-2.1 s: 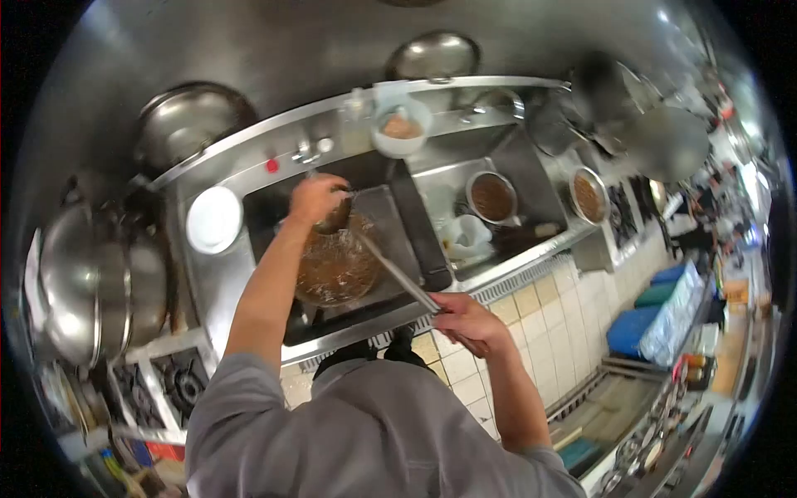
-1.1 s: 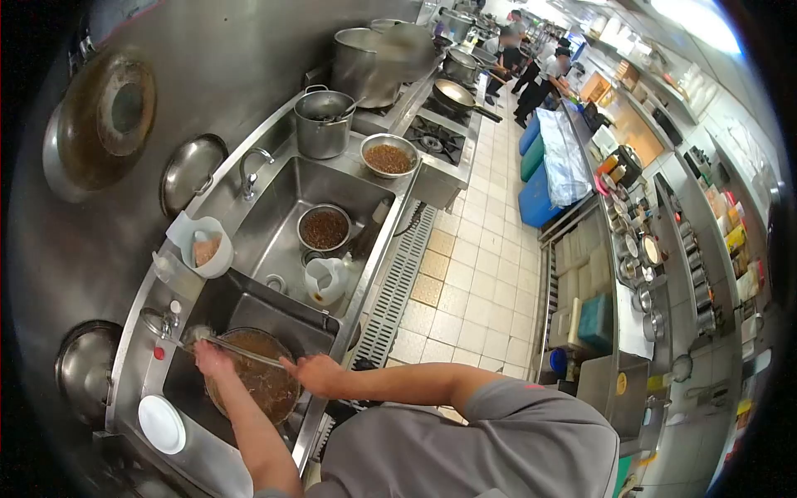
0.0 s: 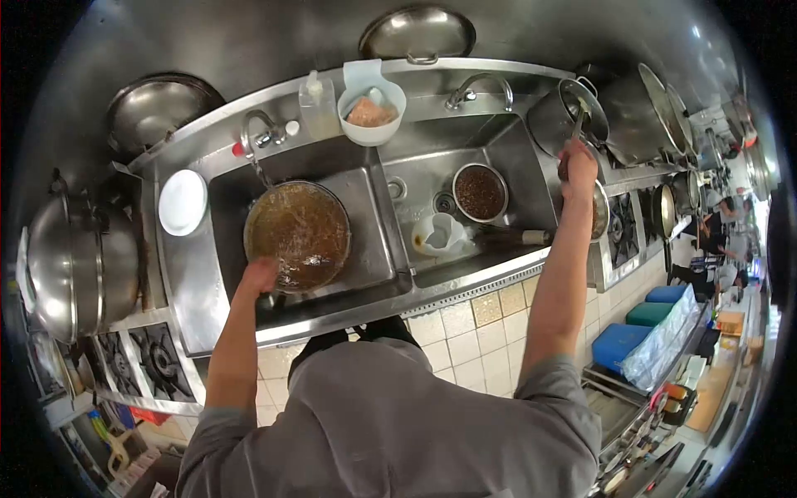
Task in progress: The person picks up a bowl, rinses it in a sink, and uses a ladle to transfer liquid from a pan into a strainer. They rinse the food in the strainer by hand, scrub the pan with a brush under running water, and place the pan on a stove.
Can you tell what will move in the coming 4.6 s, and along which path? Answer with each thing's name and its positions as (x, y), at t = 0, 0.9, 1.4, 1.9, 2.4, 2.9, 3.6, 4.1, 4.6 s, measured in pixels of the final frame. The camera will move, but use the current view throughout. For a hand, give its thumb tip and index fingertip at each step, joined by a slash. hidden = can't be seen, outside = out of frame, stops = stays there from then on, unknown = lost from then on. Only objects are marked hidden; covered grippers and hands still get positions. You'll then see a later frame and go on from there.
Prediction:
metal wok with black handle: (296, 237) (292, 237) (278, 221) (285, 239) (289, 243) stops
bamboo wok brush: (511, 237) (501, 236) (433, 218) (292, 258) (315, 286) (336, 242) (311, 294) (343, 201) (321, 206)
left hand: (275, 263)/(277, 267) (279, 304)/(278, 306) (264, 246)/(253, 243) (261, 304)/(268, 291) (258, 304)/(265, 292) (258, 303)/(261, 291) (257, 305)/(259, 300) stops
right hand: (570, 142)/(569, 138) (518, 247)/(528, 236) (470, 252)/(468, 234) (304, 271)/(307, 251) (336, 288)/(323, 273) (350, 263)/(342, 247) (328, 301)/(320, 288) (354, 222)/(347, 211) (350, 225)/(335, 212)

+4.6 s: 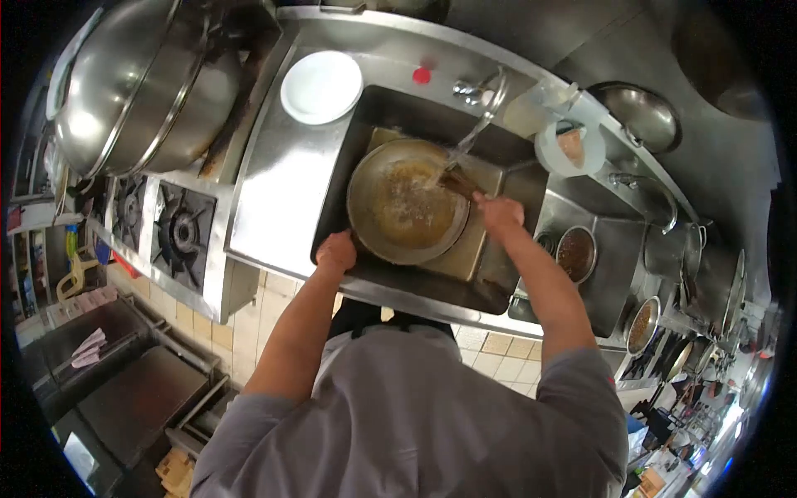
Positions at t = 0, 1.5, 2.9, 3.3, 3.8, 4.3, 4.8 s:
bamboo wok brush: (464, 187) (459, 230) (387, 253) (412, 262) (407, 257) (440, 233) (378, 207)
right hand: (489, 227)/(478, 204) (472, 255)/(470, 235) (417, 275)/(414, 253) (430, 281)/(426, 260) (426, 281)/(417, 263) (444, 266)/(447, 240) (379, 235)/(390, 210)

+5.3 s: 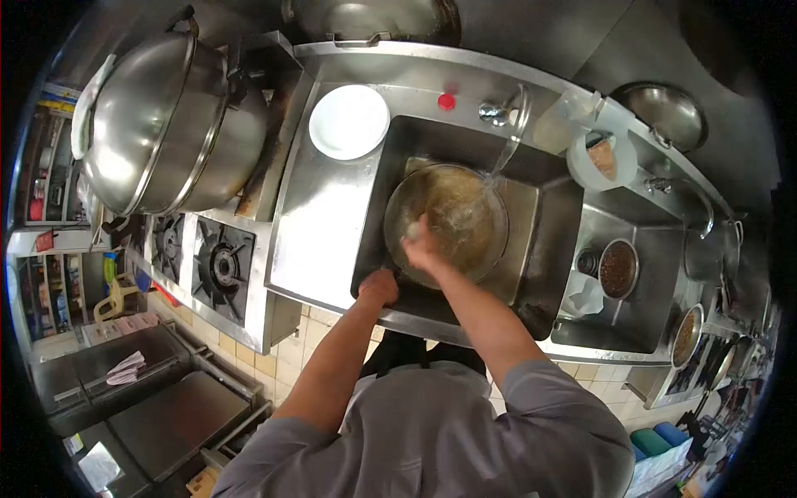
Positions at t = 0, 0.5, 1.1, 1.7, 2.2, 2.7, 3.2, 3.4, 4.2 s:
bamboo wok brush: (417, 217) (427, 233) (433, 209) (460, 189) (468, 185) (425, 203) (450, 256) (419, 231) (447, 198)
left hand: (390, 285)/(387, 281) (389, 280)/(388, 275) (399, 270)/(392, 261) (399, 271)/(391, 262) (400, 271)/(391, 263) (398, 271)/(388, 262) (395, 271)/(386, 263) (394, 274)/(384, 267) (395, 273)/(384, 271)
right hand: (407, 240)/(428, 215) (441, 271)/(434, 242) (450, 242)/(443, 211) (477, 225)/(476, 197) (486, 219)/(485, 196) (439, 227)/(449, 205) (480, 281)/(469, 257) (439, 259)/(439, 236) (467, 204)/(468, 196)

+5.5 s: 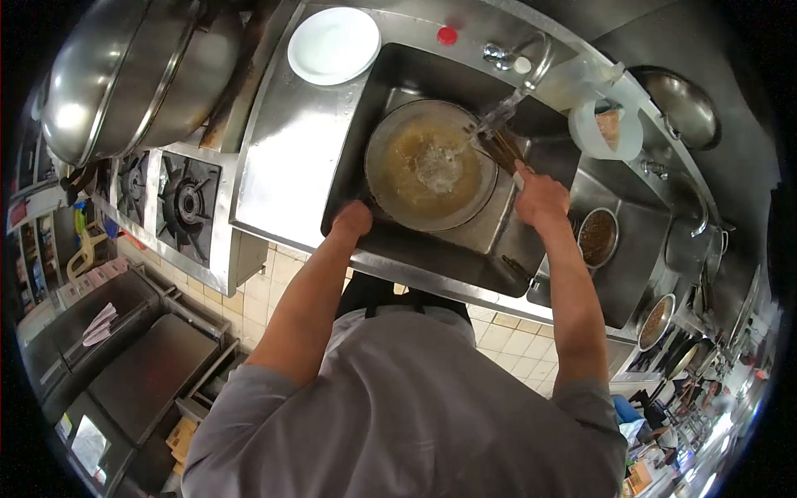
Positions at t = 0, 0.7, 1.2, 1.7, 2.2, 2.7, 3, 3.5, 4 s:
bamboo wok brush: (506, 153) (445, 148) (389, 161) (434, 209) (424, 217) (468, 210) (422, 156) (466, 135) (491, 165)
left hand: (364, 219)/(362, 219) (361, 220)/(358, 218) (364, 222)/(360, 220) (363, 219)/(361, 219) (364, 225)/(361, 221) (369, 220)/(361, 219) (375, 213)/(363, 213) (380, 211)/(364, 211) (381, 206)/(365, 206)
right hand: (529, 195)/(523, 167) (446, 187)/(459, 166) (392, 184)/(395, 171) (433, 236)/(442, 218) (431, 245)/(440, 222) (478, 244)/(486, 216) (422, 200)/(426, 170) (467, 169)/(476, 143) (490, 199)/(504, 182)

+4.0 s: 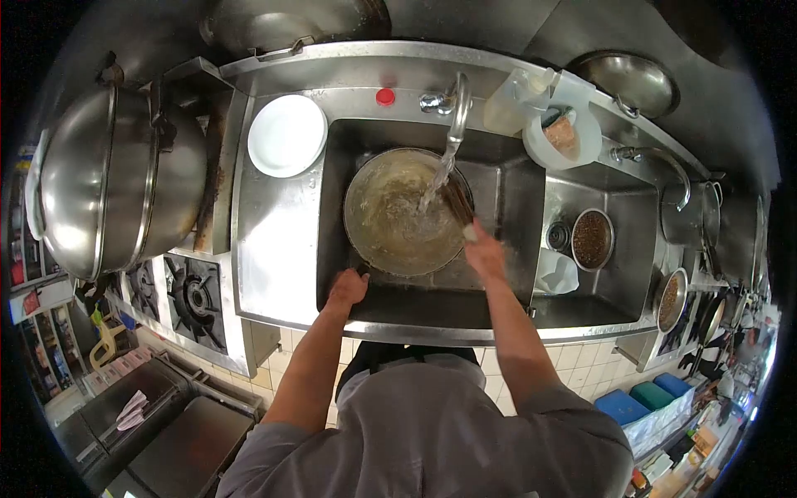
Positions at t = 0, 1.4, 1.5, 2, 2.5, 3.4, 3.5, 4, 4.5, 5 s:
metal wok with black handle: (408, 212) (408, 211) (409, 211) (409, 210) (410, 212) (468, 205) (467, 198) (444, 175) (415, 232) (416, 279)
bamboo wok brush: (461, 209) (389, 227) (391, 248) (466, 200) (374, 190) (484, 283) (491, 287) (479, 287) (496, 291) (496, 291)
left hand: (369, 274)/(355, 276) (367, 273)/(356, 278) (366, 273)/(353, 275) (368, 272)/(356, 274) (365, 275)/(354, 270) (487, 200)/(471, 186) (488, 188)/(469, 177) (464, 173)/(452, 194) (463, 194)/(434, 215) (372, 345)/(319, 319)
right hand: (468, 243)/(478, 222) (407, 263)/(399, 233) (415, 286)/(402, 257) (495, 240)/(477, 210) (371, 213)/(373, 210) (497, 307)/(498, 301) (495, 307)/(494, 300) (499, 311)/(496, 301) (557, 314)/(556, 299) (545, 308)/(544, 289)

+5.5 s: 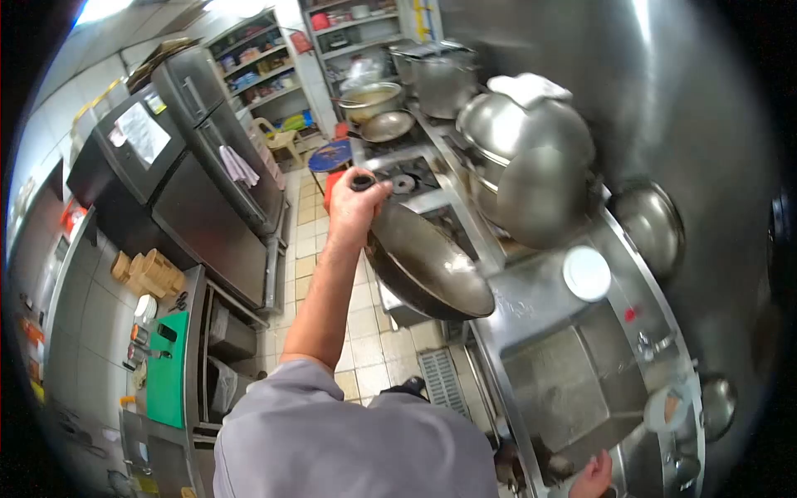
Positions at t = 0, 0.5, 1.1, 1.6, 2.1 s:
metal wok with black handle: (427, 261) (376, 175) (392, 169) (400, 163) (400, 163)
left hand: (388, 184)/(375, 183) (349, 152)/(345, 154) (378, 191)/(375, 187) (365, 247)/(361, 239) (435, 273)/(438, 259)
right hand: (593, 458)/(603, 449) (517, 463)/(529, 459) (487, 469)/(505, 472) (577, 382)/(577, 379) (638, 352)/(632, 352)

